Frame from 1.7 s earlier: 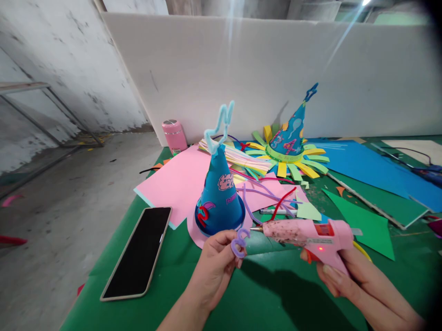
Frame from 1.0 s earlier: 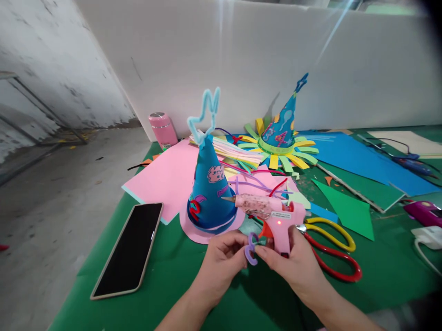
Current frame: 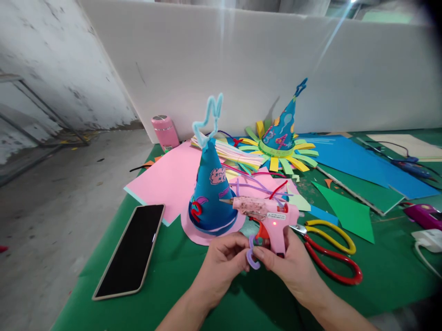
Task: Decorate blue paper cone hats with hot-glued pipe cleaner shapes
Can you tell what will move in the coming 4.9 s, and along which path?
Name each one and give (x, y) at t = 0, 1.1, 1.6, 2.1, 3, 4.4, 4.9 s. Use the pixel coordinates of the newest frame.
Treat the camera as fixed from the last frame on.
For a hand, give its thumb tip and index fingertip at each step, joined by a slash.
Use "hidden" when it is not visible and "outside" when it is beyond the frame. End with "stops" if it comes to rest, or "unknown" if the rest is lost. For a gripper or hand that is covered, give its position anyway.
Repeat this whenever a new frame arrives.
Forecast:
pink hot glue gun: (270, 214) (288, 210) (309, 236) (304, 240) (304, 239) (298, 237) (298, 238)
purple pipe cleaner number 3: (252, 253) (238, 241) (231, 237) (231, 237) stops
left hand: (256, 253)/(256, 257) (241, 243)/(242, 245) (237, 237)/(236, 238) (237, 238)/(238, 239) (237, 239)/(237, 242) stops
right hand: (255, 247)/(264, 236) (292, 236)/(285, 237) (315, 263)/(298, 256) (310, 268)/(295, 258) (311, 264)/(298, 260) (305, 263)/(293, 259) unknown

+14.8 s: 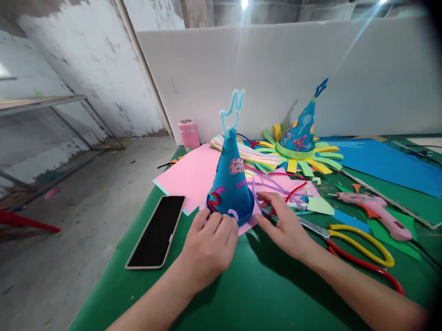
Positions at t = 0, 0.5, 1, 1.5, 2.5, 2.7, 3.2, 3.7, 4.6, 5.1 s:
purple pipe cleaner number 3: (233, 216) (231, 209) (232, 203) stops
left hand: (235, 228)/(234, 223) (232, 219)/(232, 216) (235, 213)/(234, 214) (233, 210)/(234, 210) (210, 207)/(208, 199) (213, 209)/(204, 187) (224, 208)/(206, 188) (223, 209)/(206, 188) (224, 209)/(207, 188) (224, 210)/(210, 189)
right hand: (260, 216)/(257, 195) (245, 224)/(250, 185) (238, 223)/(249, 181) (239, 221)/(249, 180) (239, 217)/(254, 177) (238, 209)/(252, 174) (236, 203)/(244, 170) (233, 202)/(243, 169) stops

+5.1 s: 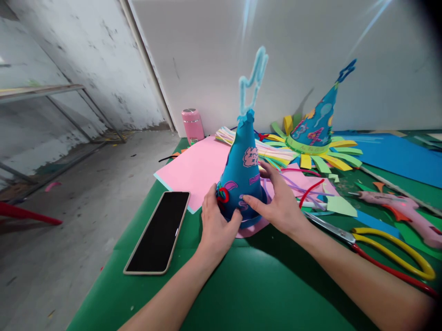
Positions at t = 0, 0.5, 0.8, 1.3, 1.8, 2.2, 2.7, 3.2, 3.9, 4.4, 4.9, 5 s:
purple pipe cleaner number 3: (243, 201) (243, 201) (243, 201) (245, 201) (245, 202) (244, 202) (244, 203) (244, 203) (242, 203) (244, 203) (237, 206) (238, 209)
blue cone hat with pink brim: (242, 176) (241, 175) (242, 175) (242, 176) (242, 176) (242, 176) (242, 177) (242, 177) (241, 176) (243, 177) (241, 181) (246, 184)
left hand: (235, 209)/(218, 184) (235, 209)/(218, 185) (236, 208)/(215, 185) (236, 212)/(213, 185) (239, 207)/(215, 182) (239, 206)/(215, 183) (233, 212)/(213, 185) (235, 211)/(213, 185) (240, 208)/(213, 182) (232, 208)/(207, 185) unknown
right hand: (246, 198)/(260, 161) (245, 198)/(261, 160) (246, 199)/(261, 160) (247, 212)/(262, 165) (247, 206)/(260, 164) (248, 208)/(261, 165) (248, 205)/(261, 163) (256, 196)/(264, 163) (244, 199)/(259, 159) (282, 189)/(280, 167) (274, 217)/(273, 181) (279, 223)/(277, 186)

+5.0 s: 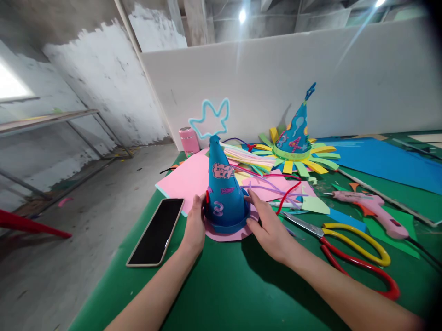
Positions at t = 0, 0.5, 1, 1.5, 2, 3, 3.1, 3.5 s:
purple pipe cleaner number 3: (218, 210) (216, 207) (215, 203) (215, 203) (215, 203) (217, 203) (216, 203) (212, 199)
magenta pipe cleaner: (262, 176) (262, 176) (262, 176) (262, 176) (260, 176) (262, 176) (263, 176) (268, 168)
left hand: (198, 196)/(216, 188) (197, 192)/(207, 185) (227, 204)/(207, 183) (224, 204)/(208, 182) (217, 203)/(205, 184) (236, 211)/(205, 181) (235, 210)/(204, 181) (231, 208)/(203, 179)
right hand: (251, 220)/(249, 189) (257, 225)/(256, 195) (313, 190)/(311, 176) (280, 193)/(274, 189) (269, 178)/(270, 178) (287, 177)/(281, 178) (290, 179)/(284, 179) (299, 166)/(292, 166)

